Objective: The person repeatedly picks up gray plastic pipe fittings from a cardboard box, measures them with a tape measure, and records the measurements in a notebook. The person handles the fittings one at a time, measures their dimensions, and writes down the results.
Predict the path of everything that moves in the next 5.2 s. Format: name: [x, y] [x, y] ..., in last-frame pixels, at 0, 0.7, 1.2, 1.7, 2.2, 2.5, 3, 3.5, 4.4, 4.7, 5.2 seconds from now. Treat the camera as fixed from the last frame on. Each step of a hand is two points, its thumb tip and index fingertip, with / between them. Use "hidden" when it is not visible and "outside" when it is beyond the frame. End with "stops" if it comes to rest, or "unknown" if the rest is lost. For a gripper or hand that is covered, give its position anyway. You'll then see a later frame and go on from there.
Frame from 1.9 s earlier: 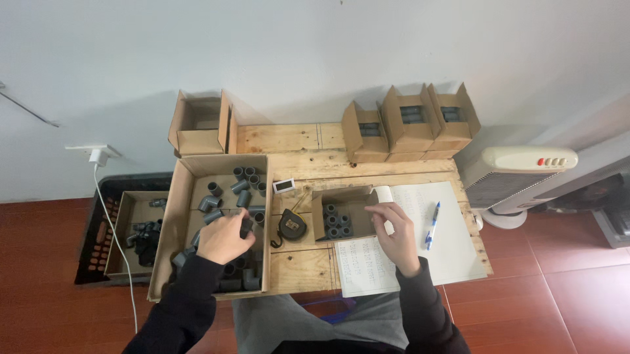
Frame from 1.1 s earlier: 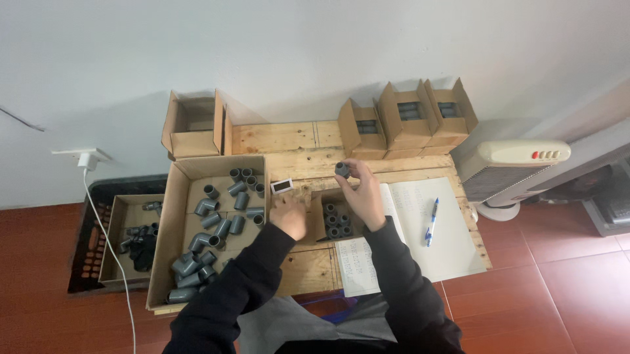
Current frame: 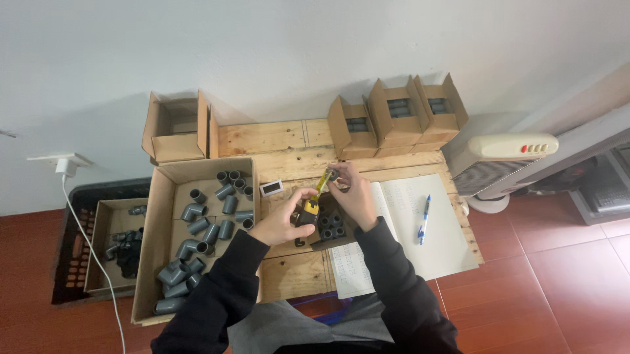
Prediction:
right hand: [326, 183]/[332, 168] [326, 187]/[331, 171] [326, 187]/[332, 172] [327, 187]/[332, 172] [327, 187]/[332, 172] [326, 187]/[331, 172] [331, 179]/[334, 165] [332, 178]/[331, 165] [332, 178]/[331, 164] [343, 168]/[339, 156] [344, 167]/[335, 164]

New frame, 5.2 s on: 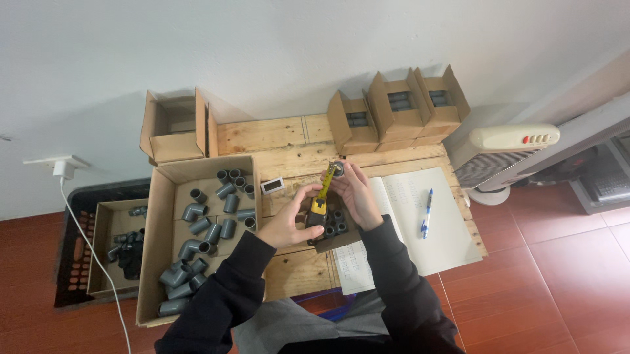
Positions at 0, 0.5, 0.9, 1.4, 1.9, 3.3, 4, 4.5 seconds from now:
right hand: [347, 164]/[337, 161] [347, 164]/[337, 162] [347, 165]/[339, 161] [332, 174]/[338, 157] [331, 177]/[338, 158] [333, 176]/[338, 158] [329, 179]/[337, 159] [330, 179]/[339, 159]

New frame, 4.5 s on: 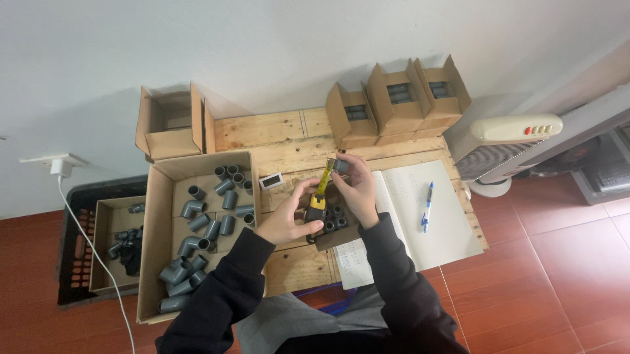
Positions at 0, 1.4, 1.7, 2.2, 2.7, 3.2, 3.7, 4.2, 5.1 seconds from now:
gray plastic pipe fitting: [341, 165] [339, 165] [343, 167] [336, 179] [341, 191] [336, 198] stops
black and yellow tape measure: [315, 209] [295, 196] [293, 208] [296, 224] hidden hidden hidden hidden hidden
left hand: [324, 223]/[319, 177] [307, 206]/[298, 170] [302, 215]/[290, 194] [296, 240]/[290, 213] [316, 246]/[316, 183] [311, 243]/[320, 186] stops
right hand: [329, 174]/[337, 154] [332, 172]/[343, 156] [338, 171]/[342, 158] [344, 177]/[342, 168] [341, 196]/[337, 189] [338, 201]/[334, 197] [385, 185]/[376, 180] [433, 194]/[426, 187] [414, 194]/[414, 190]

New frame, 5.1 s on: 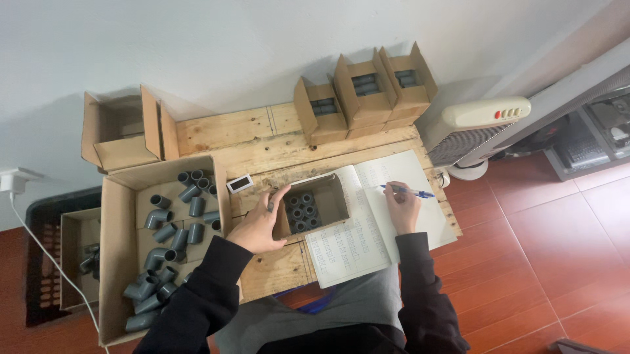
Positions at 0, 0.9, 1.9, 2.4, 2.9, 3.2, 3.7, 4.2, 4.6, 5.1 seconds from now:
gray plastic pipe fitting: hidden hidden hidden hidden hidden [213, 263] [260, 205] [301, 177] stops
black and yellow tape measure: hidden hidden [257, 233] [257, 233] [257, 233] [257, 233] [257, 233] [266, 228] [272, 224] [270, 210]
blue and white pen: [407, 191] [400, 202] stops
left hand: [284, 243]/[289, 186] [284, 244]/[288, 187] [256, 238]/[259, 196] [170, 261]/[174, 255] [226, 279]/[214, 266] [219, 274]/[211, 264] [263, 210]/[247, 215] [266, 231]/[261, 209] [275, 238]/[266, 221] [279, 224]/[282, 189]
right hand: [388, 187]/[388, 183] [413, 195]/[402, 187] [323, 190]/[313, 181] [299, 188]/[289, 181] [298, 189]/[289, 181] [299, 188]/[290, 180] [277, 213]/[270, 190] [292, 188]/[299, 170] [298, 179]/[296, 164] [292, 182]/[295, 164]

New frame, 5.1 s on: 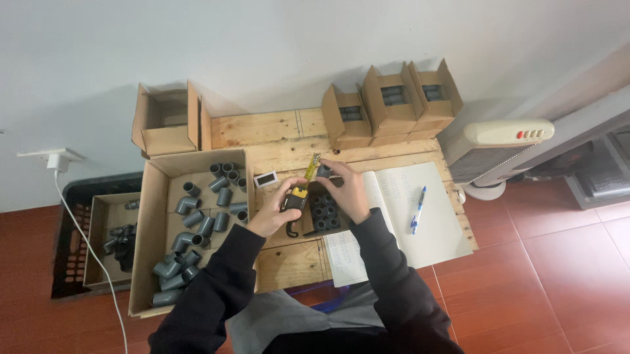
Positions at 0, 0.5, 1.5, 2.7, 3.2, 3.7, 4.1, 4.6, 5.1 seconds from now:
black and yellow tape measure: [294, 201] [298, 204] [299, 206] [300, 206] [302, 204] stops
left hand: [302, 215]/[306, 182] [303, 218]/[308, 185] [305, 221]/[310, 189] [305, 219]/[309, 187] [308, 220]/[308, 179] stops
right hand: [316, 178]/[320, 161] [321, 177]/[327, 162] [321, 178]/[325, 162] [321, 179]/[325, 164] [326, 171]/[327, 152] [328, 169]/[327, 150] [328, 168]/[327, 150] [329, 169]/[328, 152] [331, 166]/[330, 155]

